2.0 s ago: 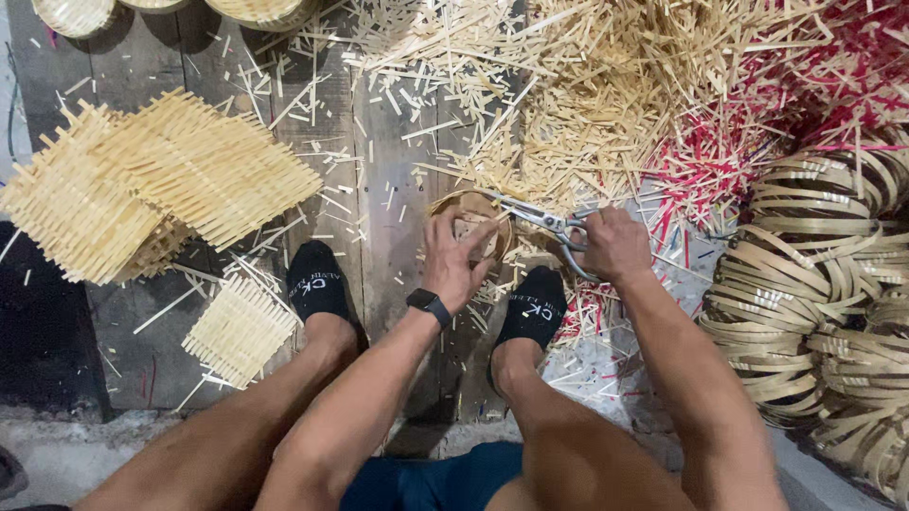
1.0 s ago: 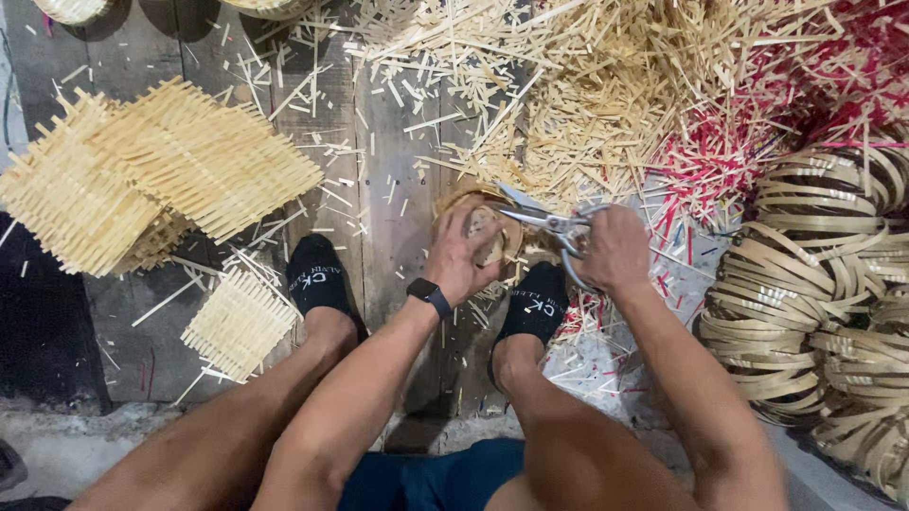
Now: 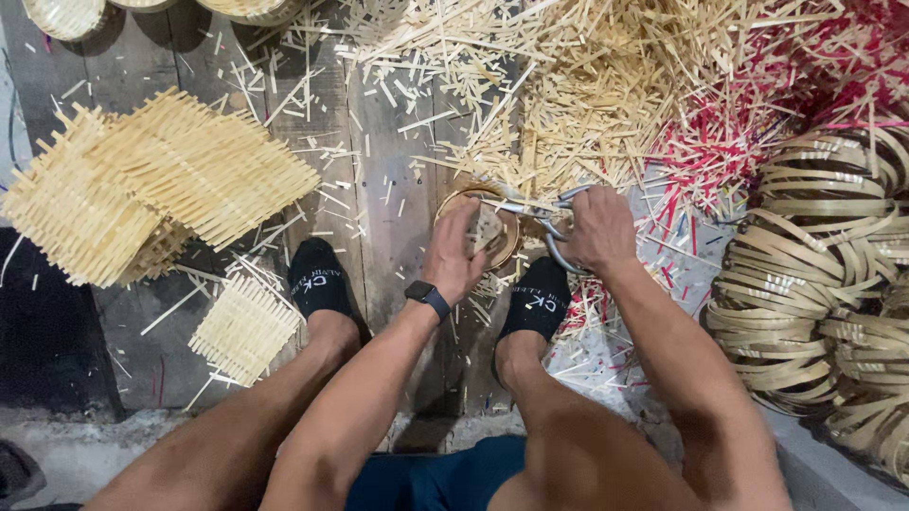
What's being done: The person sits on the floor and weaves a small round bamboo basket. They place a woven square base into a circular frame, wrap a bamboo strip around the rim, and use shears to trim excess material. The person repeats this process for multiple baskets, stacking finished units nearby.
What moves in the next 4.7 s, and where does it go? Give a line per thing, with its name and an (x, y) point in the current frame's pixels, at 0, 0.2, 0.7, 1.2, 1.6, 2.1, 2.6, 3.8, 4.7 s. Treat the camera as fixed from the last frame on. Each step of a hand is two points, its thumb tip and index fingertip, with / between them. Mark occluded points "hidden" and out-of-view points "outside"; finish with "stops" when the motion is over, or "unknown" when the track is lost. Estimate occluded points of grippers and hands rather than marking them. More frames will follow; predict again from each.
metal shears: (543, 213) (552, 215) (570, 199) (618, 184) stops
round wooden mold with block handle: (479, 226) (475, 229) (475, 232) (481, 248) (489, 254) (478, 221) (477, 219) (503, 227) (527, 240)
small round bamboo basket: (477, 224) (473, 228) (473, 232) (481, 245) (490, 252) (478, 223) (476, 216) (487, 220) outside
left hand: (478, 250)/(473, 201) (469, 256)/(480, 208) (469, 259)/(489, 215) (465, 219)/(459, 206) (467, 227)/(457, 220) (453, 242)/(461, 240) (455, 241)/(454, 226) (492, 193)/(497, 186) (238, 35)/(286, 47)
right hand: (559, 232)/(582, 210) (574, 229)/(594, 214) (581, 224)/(611, 213) (527, 233)/(534, 223) (512, 227)/(520, 229) (511, 243)/(510, 252) (521, 231)/(512, 243) (494, 233)/(503, 227) (542, 248)/(534, 227)

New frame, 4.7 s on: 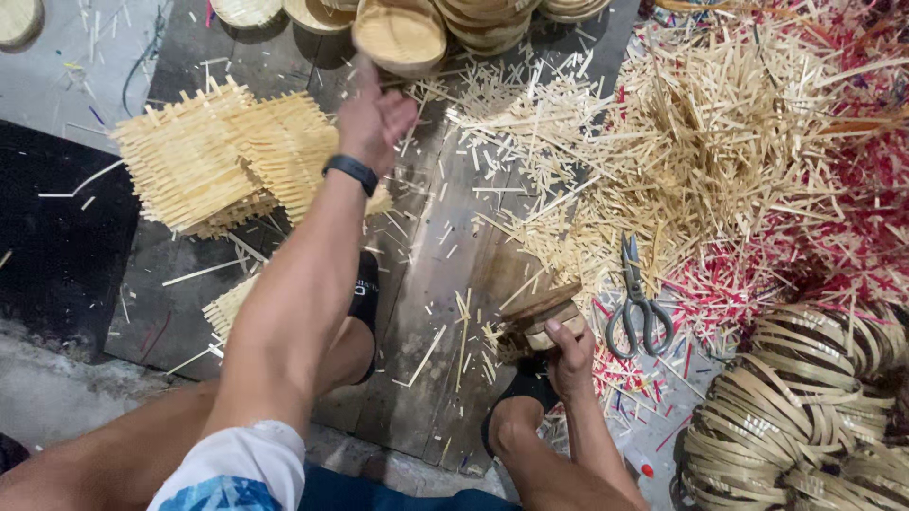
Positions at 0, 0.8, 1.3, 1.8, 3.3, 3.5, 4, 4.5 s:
round wooden mold with block handle: (543, 315) (494, 287) hidden hidden hidden hidden hidden hidden
woven bamboo base: (301, 159) (319, 166) (482, 254) (480, 273) stops
left hand: (366, 71)/(396, 92) (356, 206)/(346, 214) (452, 289)/(455, 288) (471, 282)/(485, 261) (473, 290)/(529, 266) (473, 291)/(528, 269) (473, 289)/(525, 265) (468, 282)/(483, 230)
right hand: (555, 326)/(551, 306) (524, 294)/(518, 294) (536, 287)/(534, 283) (519, 296)/(528, 290) (505, 328)/(518, 323) (507, 327)/(517, 325) (508, 321)/(512, 324) (516, 291)/(532, 282)

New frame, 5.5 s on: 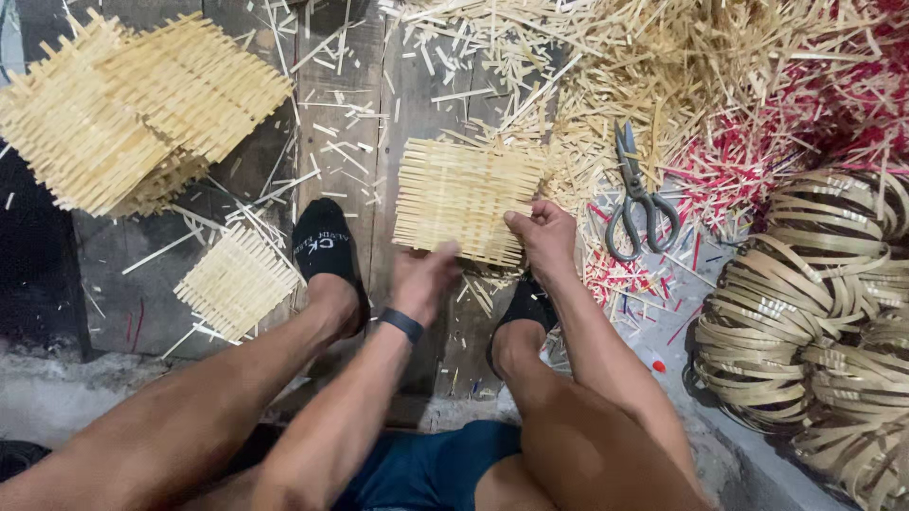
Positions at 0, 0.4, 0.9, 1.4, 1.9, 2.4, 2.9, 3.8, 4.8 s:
bunch of bamboo rings: hidden hidden outside outside (835, 212) (728, 189) (726, 190) (711, 202) (722, 205)
single bamboo rim ring: hidden hidden hidden hidden hidden hidden (793, 197) (567, 213) (508, 328)
left hand: (443, 237)/(424, 232) (428, 247)/(429, 247) (440, 262)/(442, 264) (434, 263)/(434, 257) (437, 274)/(435, 267) (448, 292)/(446, 286) (538, 317)/(534, 299) (550, 211)/(559, 199) (459, 160)/(455, 253)
right hand: (508, 214)/(514, 209) (487, 205)/(500, 196) (857, 422)/outside (856, 470)/(875, 472) (736, 253)/(758, 237) (731, 217)/(731, 209) (795, 236)/(786, 228) (721, 232)/(744, 222) (483, 271)/(493, 252)

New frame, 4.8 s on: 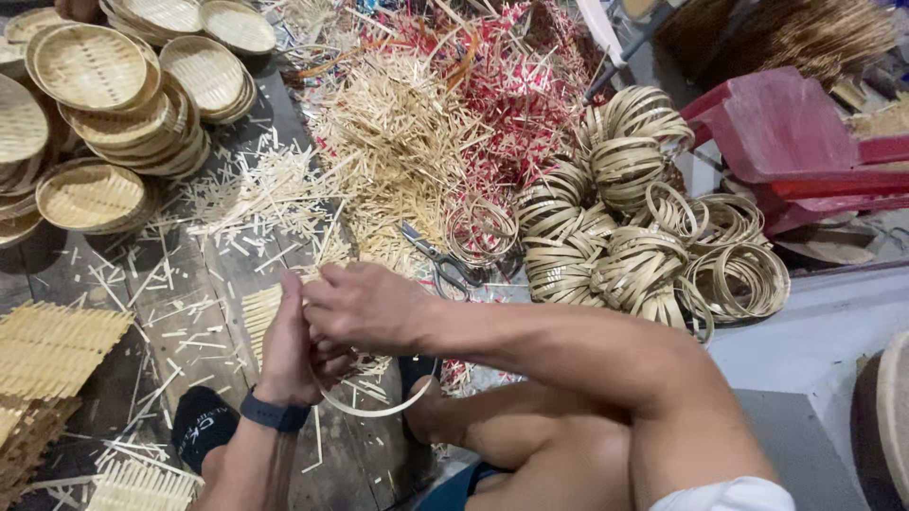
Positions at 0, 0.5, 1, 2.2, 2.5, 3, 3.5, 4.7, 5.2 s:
single bamboo rim ring: (372, 362) (310, 281) (338, 316) (344, 326) (330, 310) (336, 317) (329, 315) (332, 315) (337, 319)
left hand: (275, 273)/(305, 333) (232, 276)/(267, 280) (298, 276)/(305, 291) (300, 293)/(295, 313) (283, 288)/(287, 304) (296, 322)/(289, 318) (285, 320)/(281, 318) (318, 276)/(316, 272) (320, 277)/(317, 280)
right hand: (326, 329)/(324, 312) (335, 248)/(322, 241) (359, 256)/(364, 280) (353, 276)/(373, 288) (367, 270)/(368, 289) (368, 300)/(373, 292) (360, 296)/(365, 289) (342, 345)/(347, 361) (356, 323)/(365, 337)

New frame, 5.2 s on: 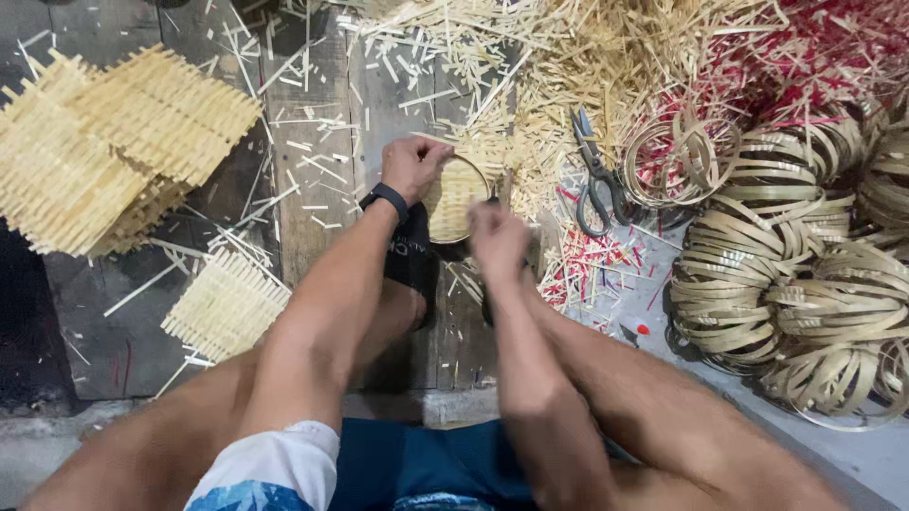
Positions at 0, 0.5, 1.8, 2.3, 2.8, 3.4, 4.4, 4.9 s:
metal shears: (595, 170) (595, 170) (585, 210) (516, 197) (527, 193) stops
woven bamboo base: (457, 193) (454, 195) (469, 177) (467, 183) (475, 184) stops
left hand: (452, 144)/(446, 145) (452, 145)/(449, 150) (466, 214)/(469, 172) (484, 217)/(437, 173) (473, 228)/(466, 169) (474, 227)/(464, 175) (479, 230)/(457, 174) (476, 226)/(435, 169)
right hand: (467, 211)/(469, 227) (484, 169)/(490, 182) (569, 252)/(589, 244) (529, 222)/(555, 203) (541, 210)/(564, 199) (540, 213)/(569, 194) (550, 205)/(568, 195) (550, 207)/(566, 193)

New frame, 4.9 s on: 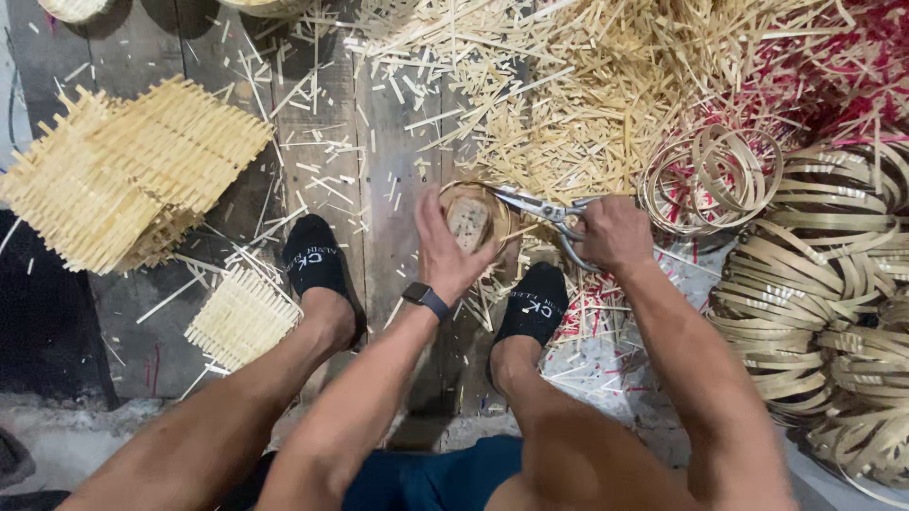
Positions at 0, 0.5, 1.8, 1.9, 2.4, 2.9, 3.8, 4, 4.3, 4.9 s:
metal shears: (551, 213) (551, 215) (598, 194) stops
round wooden mold with block handle: (472, 220) (477, 224) (493, 244) (493, 242) (485, 231) (497, 230) (530, 240) (502, 232) (486, 224) (479, 225)
woven bamboo base: (472, 219) (475, 223) (494, 242) (494, 242) (486, 233) (486, 220) outside outside stops
woven bamboo base: (186, 143) (186, 143) (186, 143) (186, 143) (186, 143) (186, 143) (186, 143) (186, 143) (186, 143) (328, 144)
left hand: (488, 246)/(446, 188) (475, 250)/(480, 202) (470, 214)/(465, 210) (468, 213)/(463, 211) (454, 244)/(465, 244) (471, 235)/(463, 233) (248, 24)/(295, 39) (438, 167)/(442, 179) (451, 197)/(441, 189) (349, 181)/(358, 188)
right hand: (574, 226)/(592, 211) (575, 228)/(595, 216) (519, 217)/(522, 218) (517, 215)/(521, 217) (520, 242)/(518, 253) (538, 231)/(527, 233) (569, 245)/(533, 242) (546, 242)/(512, 233) (515, 225)/(508, 228) (513, 234)/(508, 239)

